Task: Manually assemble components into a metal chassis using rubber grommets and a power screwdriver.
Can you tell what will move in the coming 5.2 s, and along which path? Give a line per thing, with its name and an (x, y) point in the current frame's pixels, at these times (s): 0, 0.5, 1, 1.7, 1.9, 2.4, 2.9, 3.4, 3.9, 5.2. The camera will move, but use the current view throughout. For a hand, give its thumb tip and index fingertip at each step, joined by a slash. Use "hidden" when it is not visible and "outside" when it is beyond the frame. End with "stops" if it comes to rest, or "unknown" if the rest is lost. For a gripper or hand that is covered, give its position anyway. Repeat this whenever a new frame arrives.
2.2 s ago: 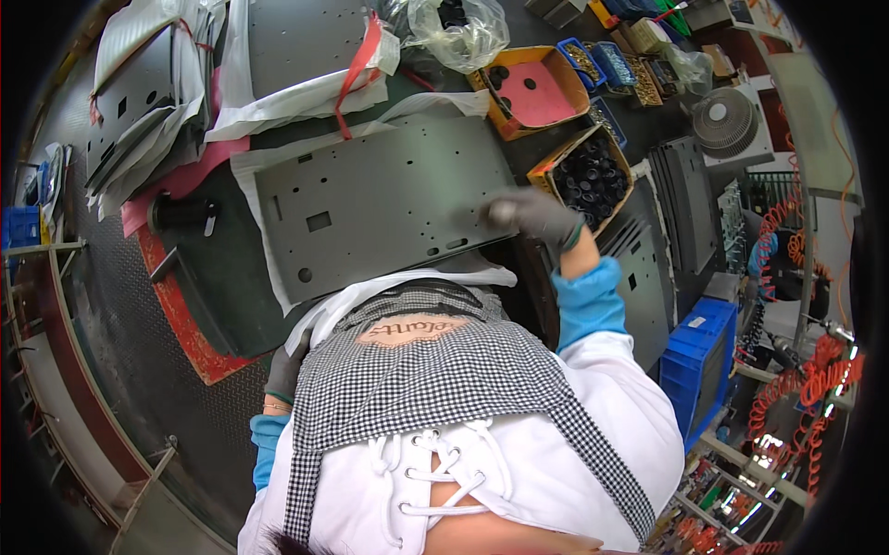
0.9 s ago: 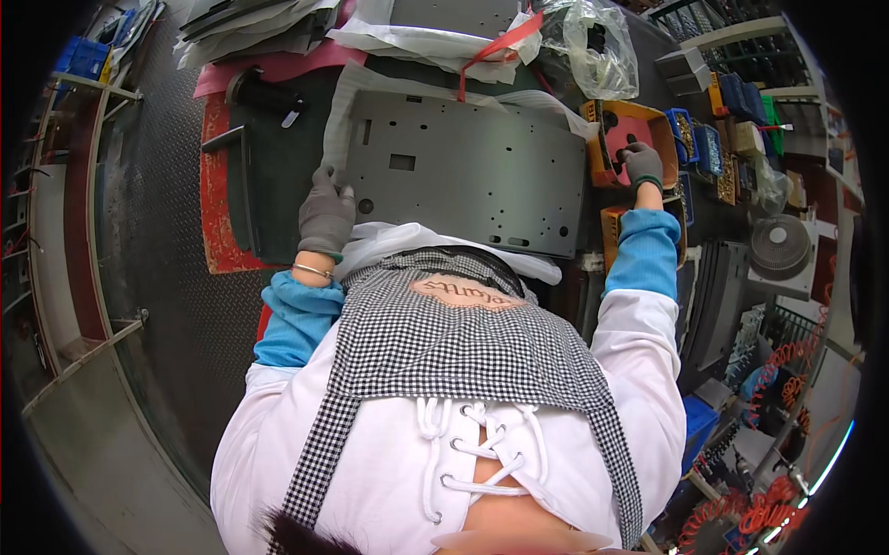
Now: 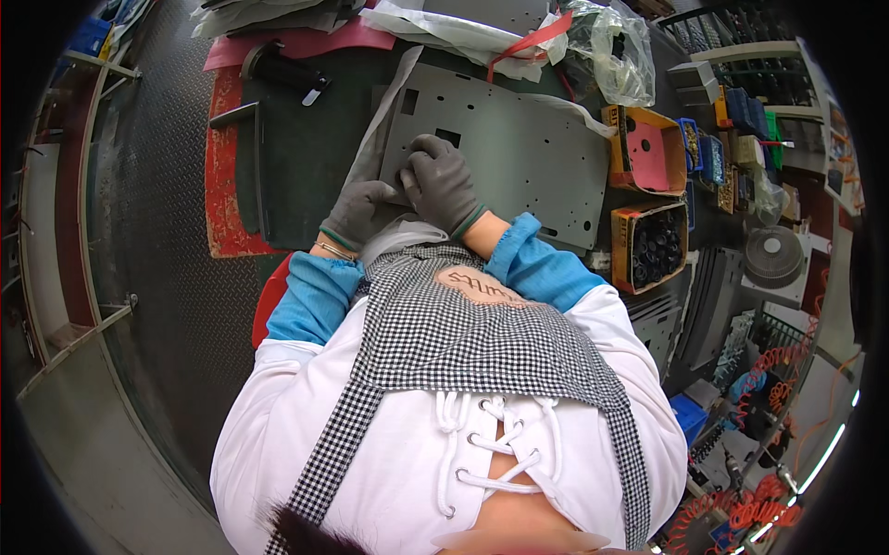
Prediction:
grey perforated metal panel: (493, 155) (497, 156) (500, 150) (515, 163) (509, 162) (509, 162) (513, 161) (519, 161) (523, 163) (674, 391)
black rubber grommet: (404, 178) (404, 179) (402, 179) (390, 175) (383, 178) (387, 176) (388, 175) (388, 177) (392, 182) (632, 345)
black rubber grommet: hidden hidden hidden hidden hidden (596, 223) (589, 223) (582, 222) (592, 228) (616, 448)
left hand: (394, 194)/(402, 141) (394, 193)/(405, 140) (391, 188)/(406, 152) (381, 177)/(396, 173) (376, 173)/(392, 174) (392, 191)/(397, 172) (377, 173)/(387, 169) (387, 182)/(387, 164) (388, 190)/(392, 171) (445, 166)/(456, 165)
right hand: (408, 173)/(414, 165) (410, 183)/(406, 167) (410, 173)/(408, 155) (644, 230)/(648, 231) (647, 236)/(648, 236) (598, 222)/(600, 219) (582, 217)/(588, 219) (577, 223)/(586, 223) (588, 228)/(595, 232) (614, 401)/(620, 396)

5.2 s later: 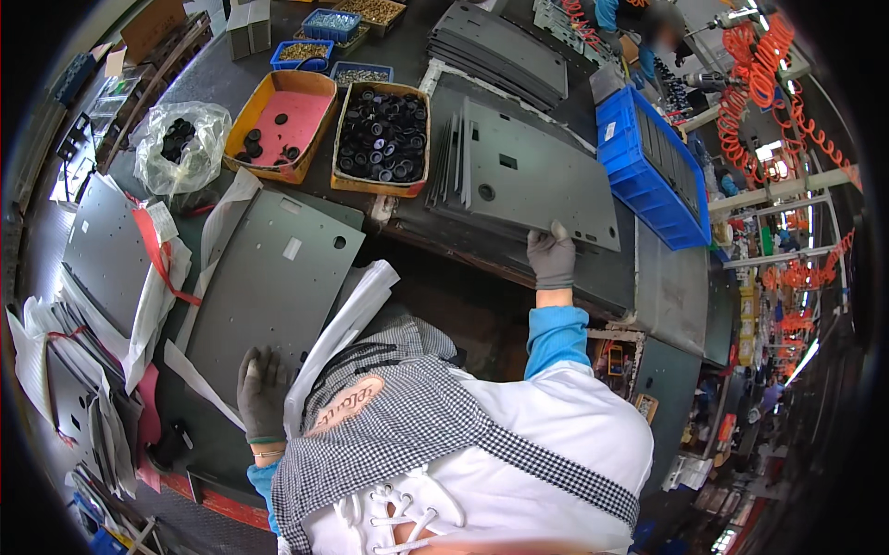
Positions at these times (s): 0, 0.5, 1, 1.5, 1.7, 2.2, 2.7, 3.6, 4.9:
grey perforated metal panel: (539, 178) (475, 158) stops
grey perforated metal panel with stickers: (271, 298) (271, 298) (271, 298) (272, 302) (227, 302) (214, 193) (267, 291) (263, 294) (251, 299)
left hand: (249, 367)/(255, 348) (244, 383)/(235, 375) (244, 408)/(222, 409) (231, 426)/(225, 418) (215, 446)/(210, 437) (198, 392)/(209, 352) (247, 410)/(250, 401) (258, 405)/(250, 394) (263, 408)/(239, 388)
right hand: (553, 221)/(552, 210) (562, 206)/(549, 223) (363, 255)/(356, 240) (322, 298)/(318, 299) (265, 260)/(256, 266) (254, 284)/(241, 271) (300, 318)/(287, 326) (280, 151)/(277, 148) (215, 315)/(208, 310)

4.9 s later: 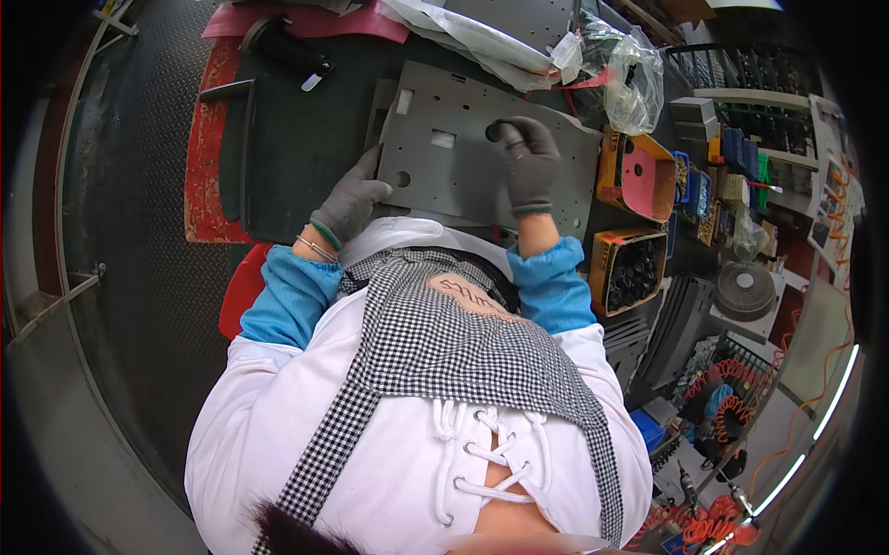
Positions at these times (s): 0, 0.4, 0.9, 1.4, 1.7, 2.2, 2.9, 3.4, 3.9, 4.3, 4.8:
grey perforated metal panel with stickers: (483, 153) (484, 160) (484, 158) (492, 153) (525, 165) (546, 157) (539, 166) (544, 179) (542, 175) (546, 179) (593, 184)
black rubber grommet: hidden (399, 181) (394, 183) (400, 179) (431, 189) (454, 167) (444, 182) (450, 193) (442, 185) (440, 182) (457, 191)
black rubber grommet: hidden hidden hidden hidden hidden hidden (578, 210) (573, 216) (568, 223) (571, 224) (609, 217)
left hand: (387, 190)/(392, 148) (385, 192)/(395, 144) (388, 189)/(397, 146) (388, 187)/(395, 146) (381, 187)/(396, 156) (384, 168)/(395, 157) (383, 164)/(398, 145) (378, 171)/(389, 147) (380, 168)/(391, 149) (376, 165)/(386, 146) (367, 176)/(379, 152)
right hand: (497, 131)/(500, 122) (404, 173)/(416, 170) (406, 181)/(405, 163) (407, 173)/(408, 153) (417, 175)/(420, 160) (631, 258)/(639, 254) (580, 209)/(582, 211) (572, 220)/(577, 223) (567, 224)/(571, 225) (571, 220)/(575, 224) (620, 237)/(608, 212)

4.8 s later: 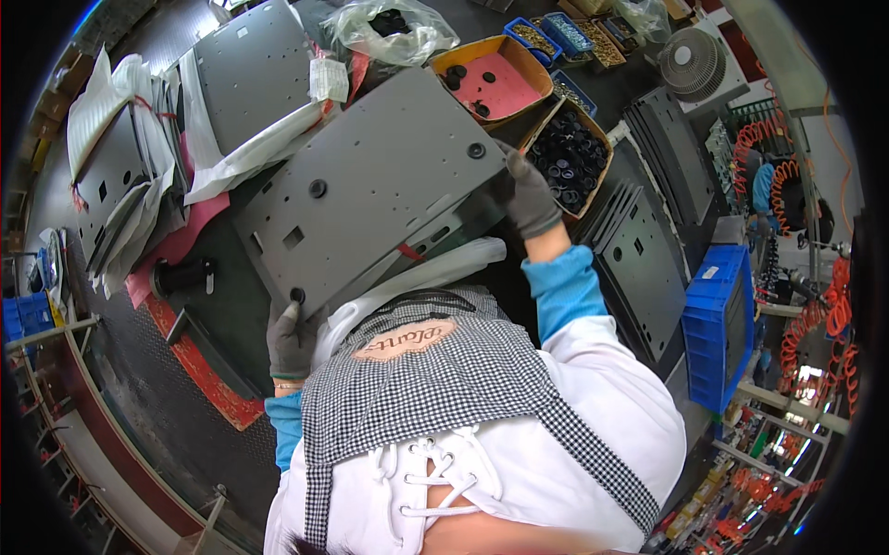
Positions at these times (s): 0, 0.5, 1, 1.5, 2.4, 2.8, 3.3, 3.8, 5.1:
grey perforated metal panel with stickers: (375, 180) (386, 194) (559, 208) (664, 259) (654, 290) (629, 282) stops
black rubber grommet: (297, 296) (306, 292) (400, 297) (590, 243) (612, 275) (610, 266) stops
black rubber grommet: (476, 151) (526, 167) (575, 196) (694, 326) hidden hidden hidden hidden hidden
white foam sheet: hidden hidden hidden (412, 192) (412, 192) (367, 215) (376, 240) (407, 278) (378, 277)
red plastic strap: (410, 253) (410, 253) (410, 253) (410, 253) (410, 253) (410, 253) (394, 184) (471, 234) (464, 250)
white foam strip: hidden hidden hidden (397, 105) (397, 105) (397, 105) (397, 105) (397, 105) (427, 118)
left hand: (293, 306)/(290, 281) (288, 286)/(264, 260) (350, 190)/(355, 168) (262, 217)/(270, 206) (292, 247)/(295, 236) (296, 293)/(273, 296) (318, 267)/(284, 257) (388, 303)/(389, 296) (308, 324)/(300, 314)
right hand: (501, 156)/(479, 145) (420, 233)/(404, 228) (480, 242)/(465, 216) (654, 295)/(654, 285) (641, 316)/(618, 323) (445, 221)/(448, 216) (381, 293)/(354, 276) (434, 295)/(420, 292) (432, 119)/(448, 128)

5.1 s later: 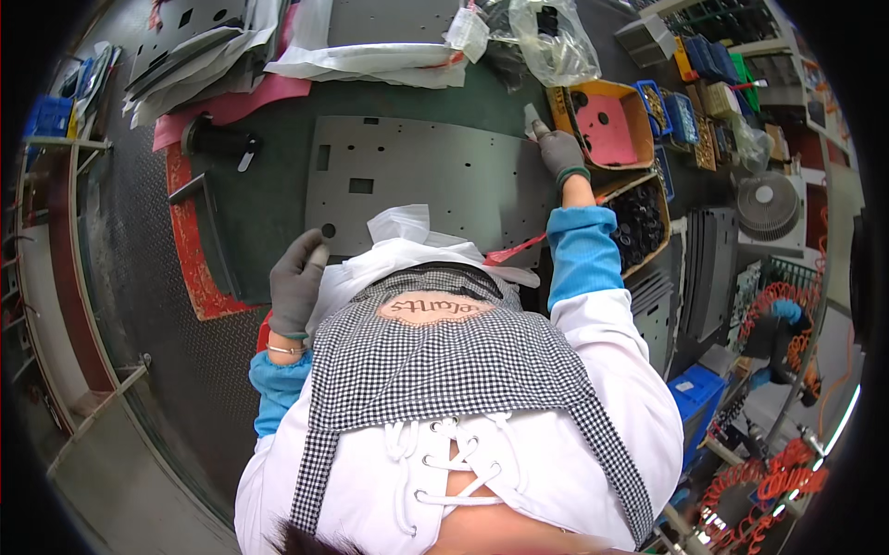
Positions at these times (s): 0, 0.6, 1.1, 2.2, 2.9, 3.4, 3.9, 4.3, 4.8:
grey perforated metal panel: (428, 183) (429, 190) (415, 185) (419, 171) (409, 150) (410, 153) (407, 153) (403, 148) (432, 154)
white foam sheet: (410, 233) (410, 233) (424, 251) (385, 256) (429, 251) stops
red plastic strap: (514, 250) (514, 250) (517, 259) (439, 231) (447, 226) stops
white foam strip: (532, 121) (515, 197) (495, 271) hidden hidden hidden hidden hidden hidden
left hand: (326, 250)/(322, 235) (298, 198)/(310, 199) (275, 189)/(302, 188) (314, 207)/(325, 207) (293, 195)/(306, 181) (318, 185)/(319, 177) (319, 181)/(321, 176) (318, 183)/(321, 176) (313, 192)/(313, 186)
right hand: (537, 125)/(545, 140) (567, 201)/(551, 197) (499, 279)/(492, 283) (437, 272)/(429, 257) (603, 129)/(607, 125) (344, 195)/(350, 190) (345, 212)/(346, 203) (349, 201)/(346, 186) (345, 211)/(348, 197)

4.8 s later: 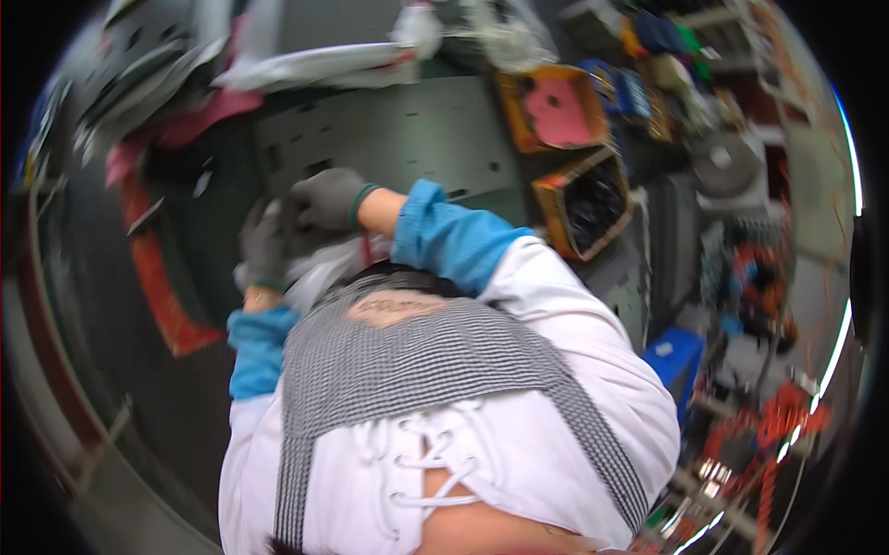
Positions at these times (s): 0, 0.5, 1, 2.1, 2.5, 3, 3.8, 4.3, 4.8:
grey perforated metal panel: (389, 153) (390, 161) (383, 159) (366, 161) (366, 161) (371, 160) stops
black rubber grommet: (298, 220) (291, 225) (286, 222) (270, 230) (270, 231) (275, 230) (275, 230) (275, 230) (279, 238)
black rubber grommet: hidden hidden hidden (469, 170) (469, 166) (473, 168) (480, 170) (480, 170) (490, 171)
black rubber grommet: hidden hidden hidden hidden hidden hidden (387, 192) (557, 101) (557, 101)
left hand: (271, 205)/(271, 199) (268, 201)/(270, 191) (275, 195)/(274, 190) (252, 197)/(243, 196) (254, 201)/(246, 197) (239, 198)/(230, 195) (382, 168)/(408, 159) (221, 195)/(213, 185) (263, 199)/(266, 188)
right hand: (307, 221)/(308, 206) (576, 204)/(583, 204) (582, 187)/(583, 185) (469, 176)/(473, 165) (471, 171)/(476, 161) (465, 162)/(471, 147) (406, 206)/(411, 177) (557, 117)/(566, 119) (490, 182)/(501, 171)

